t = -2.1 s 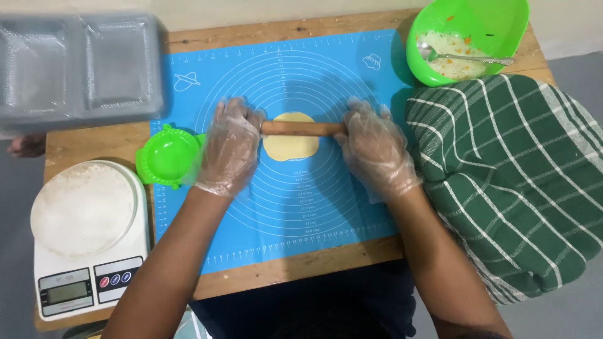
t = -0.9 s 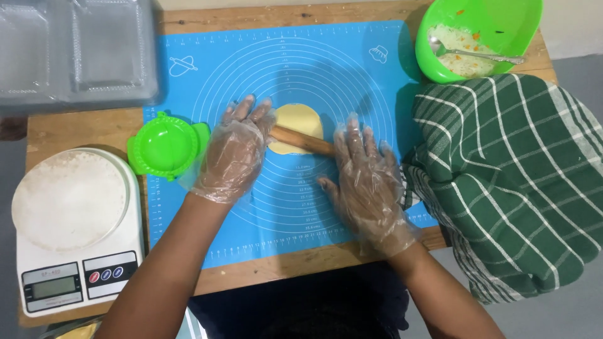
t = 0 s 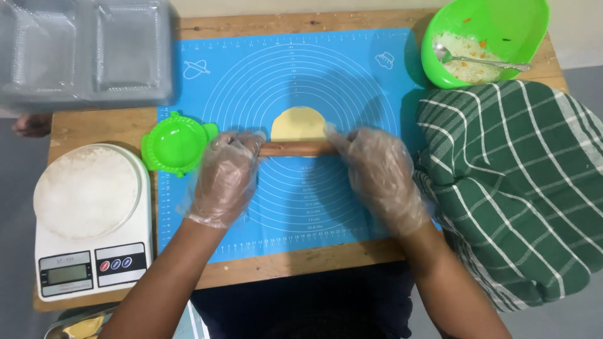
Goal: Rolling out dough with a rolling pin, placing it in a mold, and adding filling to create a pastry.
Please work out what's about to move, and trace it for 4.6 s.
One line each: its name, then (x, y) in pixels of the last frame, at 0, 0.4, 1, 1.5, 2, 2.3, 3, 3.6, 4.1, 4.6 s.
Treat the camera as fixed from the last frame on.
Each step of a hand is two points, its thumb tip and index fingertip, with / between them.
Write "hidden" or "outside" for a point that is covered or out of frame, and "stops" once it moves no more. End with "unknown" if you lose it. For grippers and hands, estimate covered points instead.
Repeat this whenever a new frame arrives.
wooden rolling pin: (300, 148) (298, 133) (299, 113) (305, 105) (305, 100) (308, 108) (304, 130) (317, 130) (322, 133) (317, 146)
left hand: (270, 143)/(260, 147) (268, 110)/(252, 88) (278, 76)/(270, 39) (287, 56)/(279, 21) (286, 100)/(268, 88) (282, 112)/(270, 97) (259, 162)/(273, 132) (274, 177)/(291, 153) (288, 191)/(300, 167) (281, 176)/(281, 152)
right hand: (344, 149)/(344, 150) (318, 125)/(316, 101) (320, 96)/(331, 66) (328, 88)/(340, 61) (338, 83)/(350, 62) (342, 82)/(350, 66) (337, 105)/(338, 72) (342, 111)/(344, 81) (332, 119)/(327, 99) (349, 143)/(336, 120)

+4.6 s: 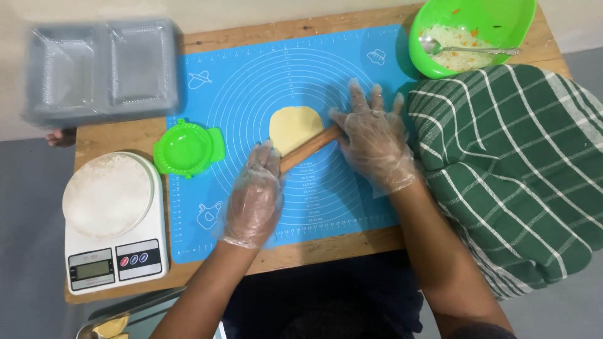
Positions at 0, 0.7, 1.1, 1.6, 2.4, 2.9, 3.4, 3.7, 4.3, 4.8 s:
wooden rolling pin: (314, 144) (313, 139) (312, 152) (306, 160) (304, 120) (296, 130) (297, 148) (302, 157) (308, 126) (305, 117)
left hand: (282, 175)/(280, 152) (291, 136)/(285, 109) (279, 153)/(284, 129) (267, 161)/(269, 144) (280, 78)/(270, 46) (269, 109)/(263, 76) (271, 159)/(267, 124) (265, 174)/(267, 149) (286, 114)/(275, 87) (282, 98)/(273, 70)
right hand: (345, 140)/(331, 118) (329, 143)/(347, 109) (327, 180)/(342, 135) (339, 170)/(339, 144) (326, 87)/(337, 58) (319, 110)/(328, 81) (317, 142)/(324, 109) (327, 161)/(329, 130) (328, 94)/(343, 66) (317, 75)/(328, 47)

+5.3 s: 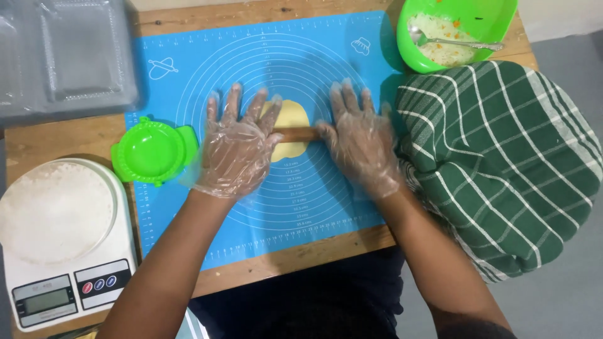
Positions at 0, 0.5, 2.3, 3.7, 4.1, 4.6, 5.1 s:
wooden rolling pin: (296, 135) (298, 153) (274, 113) (298, 149) (298, 142) (283, 108) (271, 98)
left hand: (279, 135)/(277, 101) (264, 153)/(267, 123) (208, 78)/(228, 54) (265, 186)/(268, 165) (259, 161)/(264, 147) (255, 87)/(244, 53) (245, 72)/(228, 40)
right hand: (318, 124)/(332, 89) (317, 176)/(334, 131) (294, 93)/(308, 55) (322, 163)/(320, 123) (327, 149)/(326, 115) (298, 71)/(308, 41) (277, 45)/(283, 16)

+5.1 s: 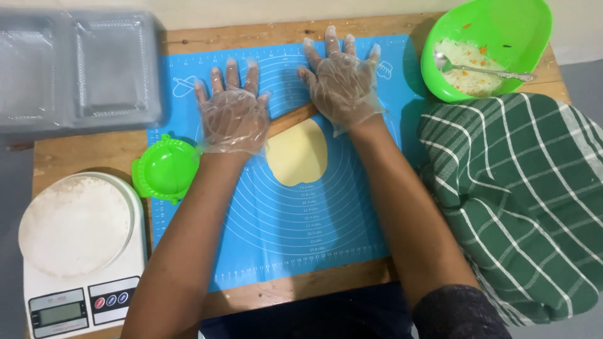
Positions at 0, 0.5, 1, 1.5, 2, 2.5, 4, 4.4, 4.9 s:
wooden rolling pin: (290, 120) (289, 117) (305, 135) (312, 157) (307, 177) (299, 184) (317, 171) (315, 180) (386, 117)
left hand: (266, 94)/(252, 62) (272, 133)/(257, 116) (289, 141)/(286, 113) (295, 148)/(291, 138) (284, 161)/(291, 150) (262, 172)/(266, 158) (275, 206)/(260, 170) (254, 176)/(246, 162) (301, 126)/(296, 110)
right hand: (300, 69)/(307, 40) (306, 57)/(320, 29) (317, 92)/(324, 62) (327, 163)/(343, 121) (313, 220)/(338, 168) (338, 214)/(330, 181) (339, 196)/(342, 152) (338, 181)/(331, 177) (390, 129)/(401, 123)

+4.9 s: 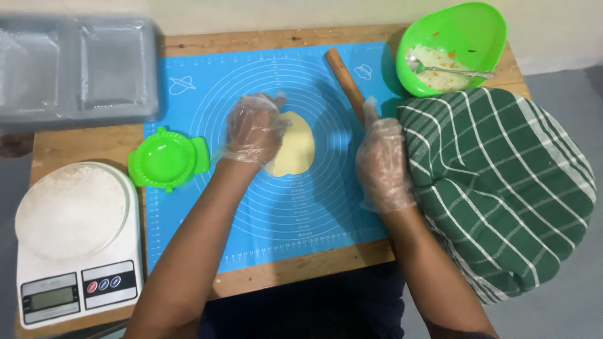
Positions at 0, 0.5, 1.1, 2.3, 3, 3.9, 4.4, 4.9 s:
wooden rolling pin: (363, 110) (358, 107) (361, 107) (361, 107) (360, 105) (312, 145) (311, 145) (315, 127)
flat round of yellow dough: (287, 143) (287, 143) (288, 145) (288, 127) (290, 139) stops
left hand: (287, 121)/(282, 107) (281, 118)/(281, 117) (293, 119)/(290, 117) (273, 134)/(274, 131) (277, 161)/(271, 144) (268, 137)/(263, 101) (290, 125)/(286, 93) (296, 101)/(285, 71)
right hand: (368, 122)/(377, 116) (333, 115)/(334, 93) (300, 127)/(310, 103) (311, 129)/(309, 126) (353, 121)/(358, 102) (314, 153)/(309, 140) (331, 137)/(344, 109) (335, 97)/(345, 69)

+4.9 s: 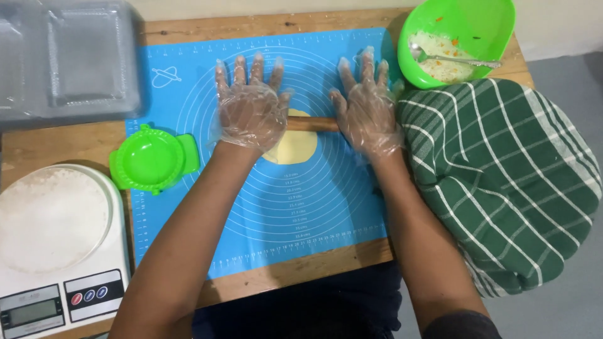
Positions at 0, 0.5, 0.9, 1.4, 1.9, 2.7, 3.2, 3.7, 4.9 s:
wooden rolling pin: (313, 124) (312, 142) (306, 148) (293, 123) (289, 140) (299, 149) (288, 129) (292, 129) (307, 161)
left hand: (291, 95)/(279, 62) (296, 141)/(288, 101) (282, 144)/(278, 127) (278, 106)/(279, 77) (251, 147)/(260, 116) (255, 168)/(261, 163) (253, 139)/(249, 139) (275, 138)/(269, 107) (274, 165)/(279, 147)
right hand: (333, 91)/(343, 60) (333, 128)/(347, 96) (327, 135)/(339, 107) (316, 106)/(333, 77) (306, 148)/(316, 108) (317, 180)/(317, 138) (302, 112)/(315, 104) (310, 94)/(313, 64) (326, 182)/(344, 137)

